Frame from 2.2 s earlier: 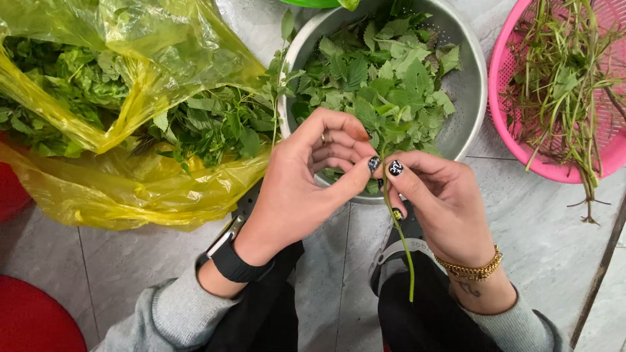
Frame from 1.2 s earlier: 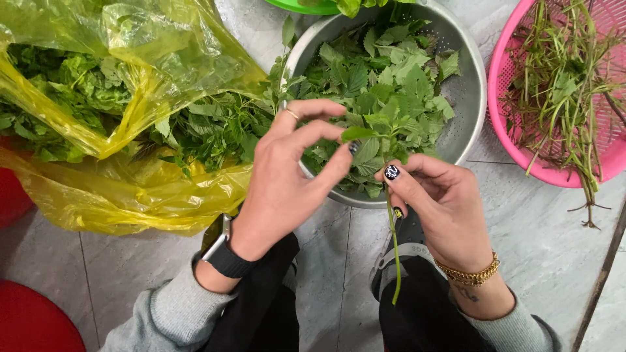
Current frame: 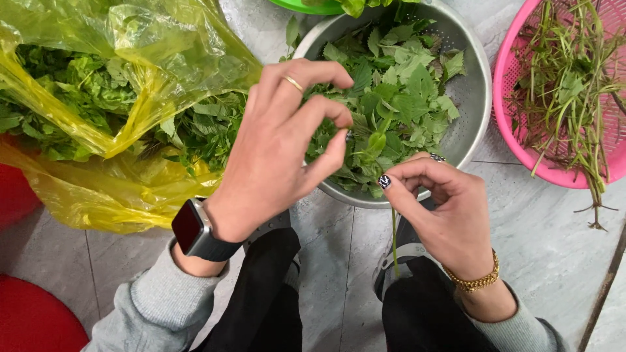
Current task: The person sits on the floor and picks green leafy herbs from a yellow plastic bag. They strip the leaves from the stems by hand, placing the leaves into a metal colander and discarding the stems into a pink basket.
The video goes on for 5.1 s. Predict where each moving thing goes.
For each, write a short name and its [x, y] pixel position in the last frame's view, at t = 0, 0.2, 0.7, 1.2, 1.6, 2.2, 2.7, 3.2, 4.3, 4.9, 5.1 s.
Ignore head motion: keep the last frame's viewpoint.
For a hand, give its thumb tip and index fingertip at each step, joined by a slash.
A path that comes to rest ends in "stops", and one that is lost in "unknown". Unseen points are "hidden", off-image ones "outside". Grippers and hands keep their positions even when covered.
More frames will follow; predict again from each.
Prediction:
small-leaved herb sprig with long green stem: [388, 186] [391, 186] [395, 189] [393, 190] [393, 192] [390, 201] [392, 198] [396, 176] [383, 175] [380, 177] [376, 181]
left hand: [346, 134]/[337, 124] [337, 130]/[343, 104] [354, 152]/[357, 129] [357, 148]/[352, 139] [343, 136]/[344, 132] [363, 153]/[371, 148] [356, 149]/[367, 144] [347, 141]/[360, 120] [357, 170]/[356, 157] [359, 185]/[360, 175] [359, 186]/[359, 182]
right hand: [384, 184]/[385, 181] [389, 179]/[389, 175] [393, 181]/[392, 176] [393, 184]/[391, 179] [390, 187]/[389, 182] [384, 194]/[381, 195] [389, 189]/[384, 188] [397, 179]/[397, 171] [391, 178]/[392, 178] [386, 180]/[386, 173] [384, 183]/[385, 174]

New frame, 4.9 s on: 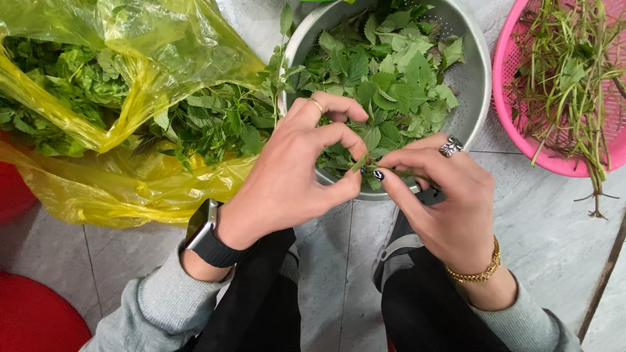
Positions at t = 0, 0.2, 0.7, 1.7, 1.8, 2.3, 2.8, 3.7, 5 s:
small-leaved herb sprig with long green stem: [377, 168] [373, 173] [372, 187] [375, 172] [375, 172] [379, 169] [375, 173] [369, 185] [376, 187]
left hand: [355, 177]/[356, 166] [355, 178]/[355, 174] [358, 186]/[367, 185] [357, 160]/[361, 153] [360, 156]/[361, 152] [364, 165]/[363, 162] [360, 173]/[364, 165] [354, 183]/[353, 184] [361, 195]/[364, 188]
right hand: [383, 171]/[383, 164] [382, 174]/[382, 165] [380, 185]/[376, 182] [382, 180]/[381, 172] [379, 182]/[379, 177] [385, 175]/[390, 174] [381, 178]/[385, 177] [378, 196]/[378, 189] [380, 202]/[381, 195]

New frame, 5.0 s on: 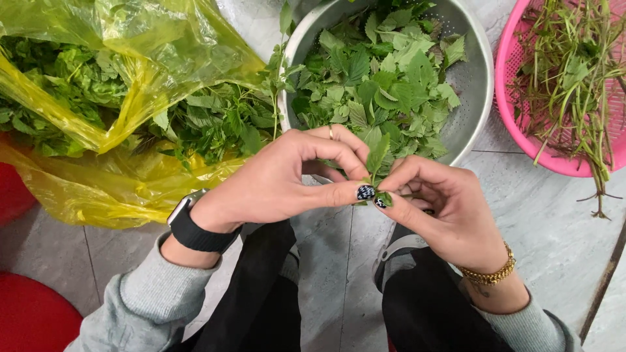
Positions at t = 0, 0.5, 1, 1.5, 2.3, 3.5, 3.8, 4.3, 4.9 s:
small-leaved herb sprig with long green stem: [377, 188] [380, 187] [411, 181] [415, 187] [418, 176] hidden hidden hidden hidden
tall herb sprig with large serrated leaves: [278, 74] [278, 74] [278, 74] [278, 74] [278, 74] [275, 88] [296, 85] [422, 50] [385, 67]
left hand: [362, 196]/[365, 189] [366, 195]/[373, 186] [361, 164]/[346, 163] [395, 161]/[408, 153] [373, 144]/[383, 131] [279, 148]/[273, 151] [296, 175]/[292, 173] [380, 182]/[365, 176] [377, 155]/[366, 123]
right hand: [381, 203]/[382, 196] [384, 201]/[386, 197] [421, 197]/[411, 193] [415, 197]/[410, 199] [415, 177]/[407, 178] [380, 177]/[369, 163] [346, 195]/[335, 186] [386, 166]/[376, 153] [375, 182]/[376, 176]

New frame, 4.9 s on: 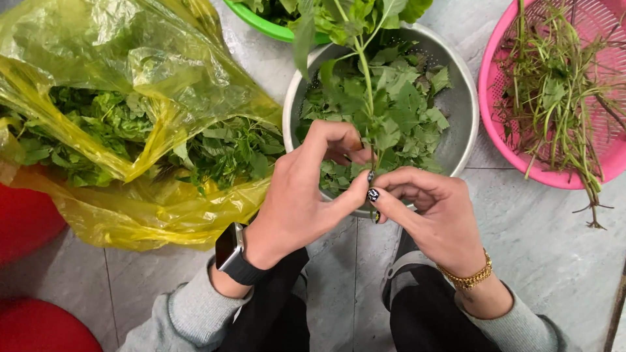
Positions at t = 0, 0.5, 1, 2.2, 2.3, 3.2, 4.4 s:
tall herb sprig with large serrated leaves: [369, 103] [360, 112] [365, 109] [384, 103] [391, 106] [382, 107] [359, 113]
left hand: [367, 173]/[356, 147] [356, 172]/[348, 147] [358, 163]/[350, 146] [363, 173]/[354, 174] [364, 173]/[363, 161] [347, 161]/[362, 149] [352, 165]/[347, 159]
right hand: [371, 197]/[372, 192] [370, 199]/[367, 193] [370, 199]/[369, 194] [379, 188]/[379, 183] [383, 185]/[380, 176] [384, 183]/[386, 174] [375, 188]/[379, 184]

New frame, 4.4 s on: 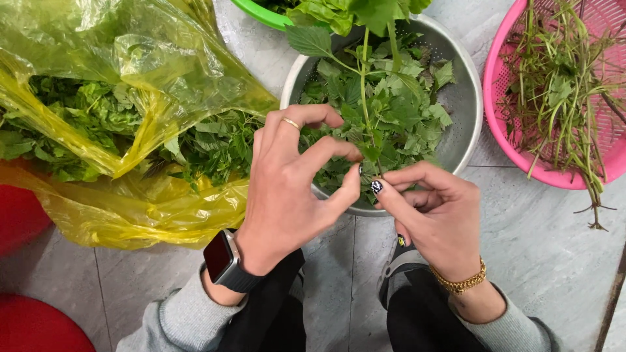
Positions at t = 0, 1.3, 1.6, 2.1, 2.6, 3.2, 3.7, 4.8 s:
tall herb sprig with large serrated leaves: [365, 108] [366, 122] [362, 125] [354, 124] [365, 123] [361, 123] [399, 123] [386, 142]
left hand: [355, 164]/[351, 157] [356, 170]/[357, 162] [350, 169]/[351, 152] [359, 153]/[363, 161] [356, 167]/[351, 154] [358, 170]/[366, 151] [376, 189]/[378, 184] [359, 172]/[355, 161]
right hand: [378, 187]/[383, 183] [394, 194]/[382, 193] [391, 195]/[381, 202] [389, 194]/[378, 204] [393, 190]/[383, 196] [384, 201]/[375, 206] [389, 192]/[390, 171] [383, 192]/[387, 175]

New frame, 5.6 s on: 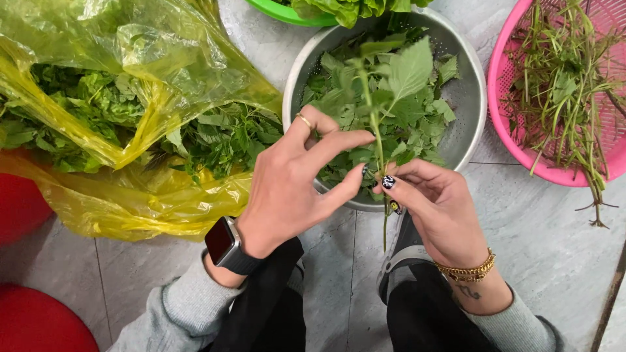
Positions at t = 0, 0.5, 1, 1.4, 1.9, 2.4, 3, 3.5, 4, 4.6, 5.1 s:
left hand: [362, 163]/[364, 134] [352, 178]/[347, 174] [360, 178]/[367, 162] [359, 178]/[362, 167] [355, 171]/[356, 165] [353, 161]/[359, 158] [355, 164]/[362, 152] [365, 171]/[366, 145] [362, 171]/[367, 159] [355, 166]/[358, 141] [357, 170]/[355, 157]
right hand: [386, 187]/[382, 177] [392, 183]/[389, 173] [387, 184]/[383, 176] [390, 183]/[386, 174] [391, 183]/[385, 172] [386, 183]/[377, 175] [387, 183]/[376, 173] [383, 184]/[369, 177] [386, 185]/[371, 177] [386, 185]/[369, 178] [386, 185]/[370, 181]

